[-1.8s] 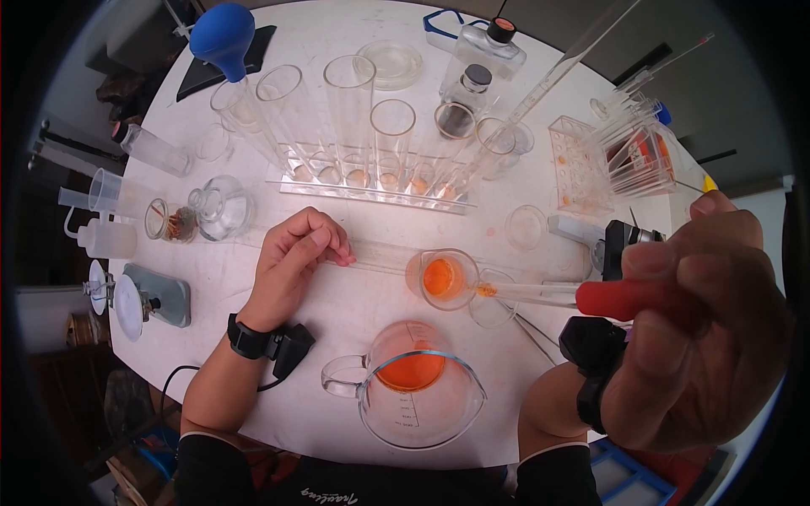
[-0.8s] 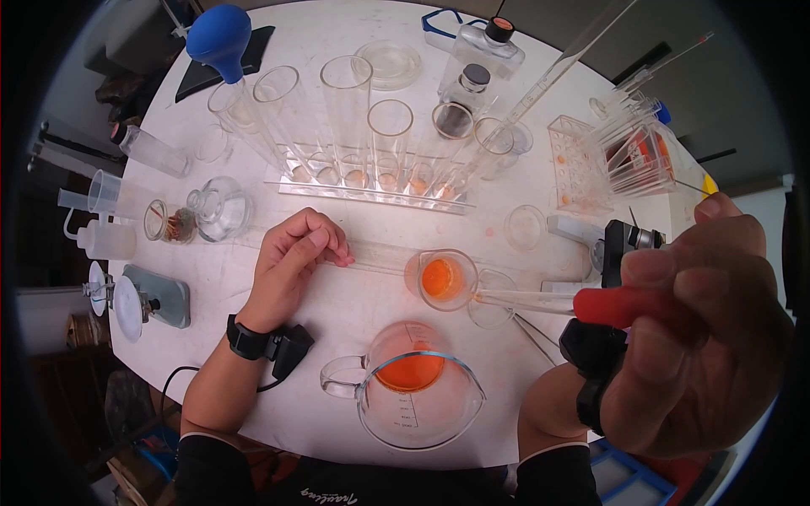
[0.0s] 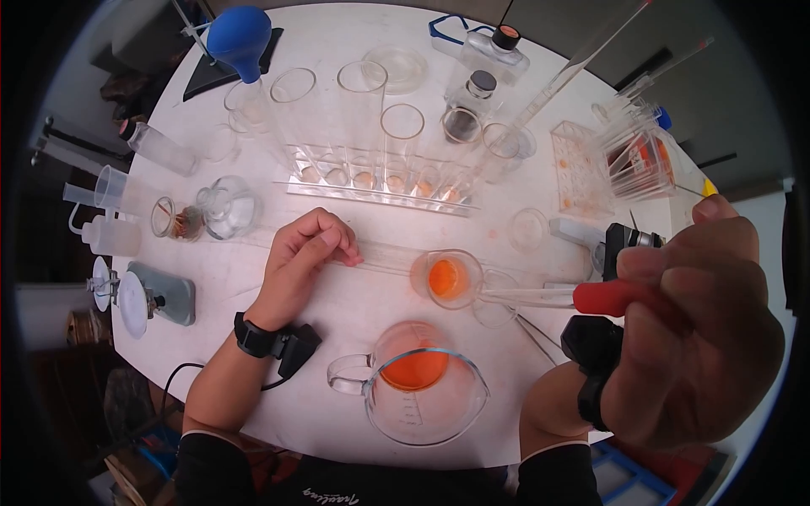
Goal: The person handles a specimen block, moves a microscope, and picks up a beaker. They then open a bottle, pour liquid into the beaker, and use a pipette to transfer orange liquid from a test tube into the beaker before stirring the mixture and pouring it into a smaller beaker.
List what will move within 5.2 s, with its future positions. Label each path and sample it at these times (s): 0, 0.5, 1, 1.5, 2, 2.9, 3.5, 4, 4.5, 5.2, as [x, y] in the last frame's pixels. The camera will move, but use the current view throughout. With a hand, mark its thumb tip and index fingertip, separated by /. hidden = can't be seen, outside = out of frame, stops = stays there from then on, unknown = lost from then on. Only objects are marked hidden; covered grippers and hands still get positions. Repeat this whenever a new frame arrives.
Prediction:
glass dropper with red rubber bulb: [583, 297] [586, 312] [507, 264] [440, 254] [441, 258] outside [404, 420] [390, 398] stops
right hand: [662, 312]/[686, 246] [643, 322]/[669, 279] [533, 248]/[549, 244] [452, 232]/[465, 235] [451, 236]/[459, 235] outside [432, 426]/[420, 424] [424, 415]/[400, 408] stops

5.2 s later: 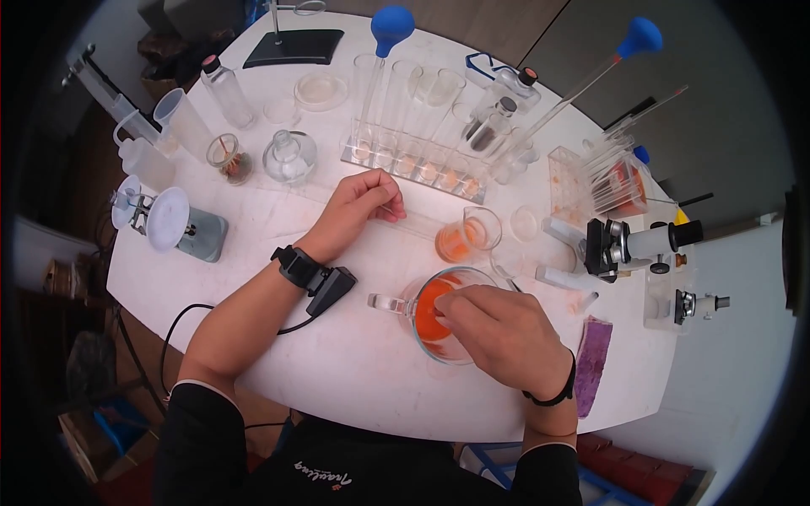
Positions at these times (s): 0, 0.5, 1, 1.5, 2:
glass dropper with red rubber bulb: [439, 311] [549, 314] [704, 252] [652, 197] [594, 163]
right hand: [463, 328]/[452, 311] [561, 324]/[583, 301] [740, 273]/[744, 238] [679, 218]/[692, 181] [622, 173]/[630, 140]

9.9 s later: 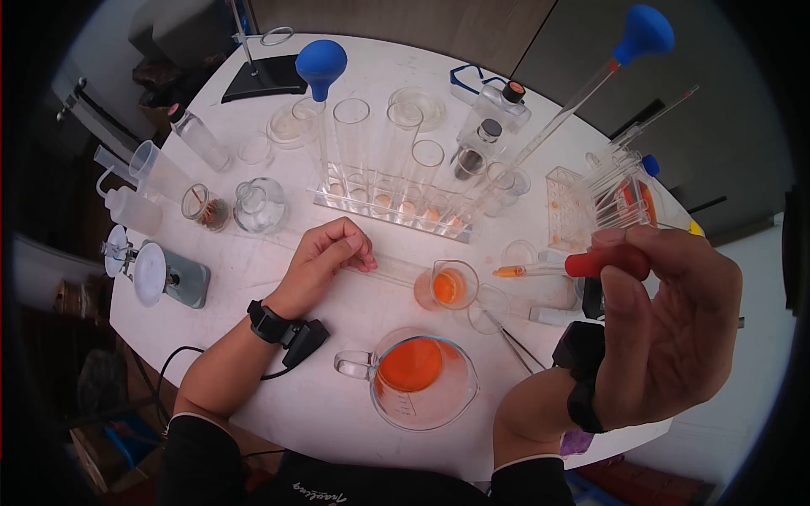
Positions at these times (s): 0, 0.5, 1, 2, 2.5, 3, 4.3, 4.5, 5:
glass dropper with red rubber bulb: [572, 266] [570, 267] [569, 268] [572, 273] [575, 270] [578, 270] [416, 407] [397, 391] [387, 389]
right hand: [614, 277]/[641, 237] [609, 276]/[638, 237] [607, 273]/[632, 239] [611, 280]/[625, 257] [605, 273]/[627, 256] [603, 273]/[629, 250] [433, 414]/[434, 412] [417, 399]/[406, 394] [405, 397]/[401, 391]

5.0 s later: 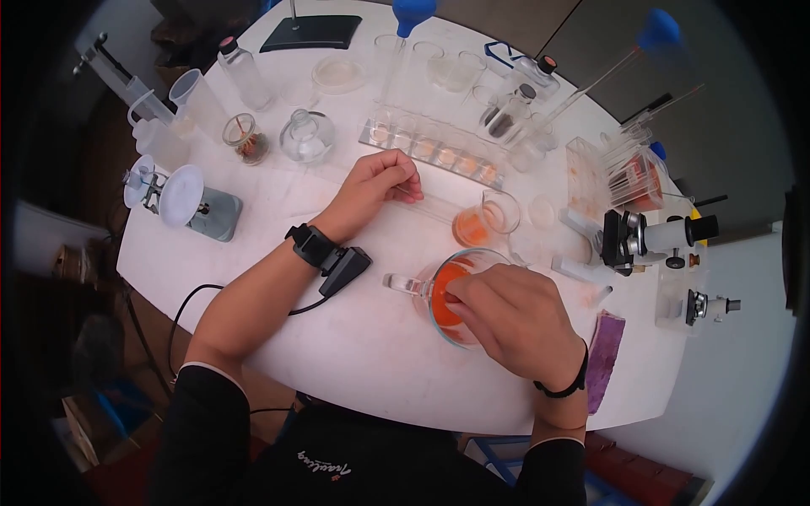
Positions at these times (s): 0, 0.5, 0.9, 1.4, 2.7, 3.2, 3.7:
glass dropper with red rubber bulb: [449, 296] [627, 268] [639, 168] [591, 165] [602, 173] stops
right hand: [465, 306]/[465, 296] [652, 287]/[683, 243] [664, 177]/[673, 154] [604, 167]/[618, 150] [616, 174]/[631, 156] unknown

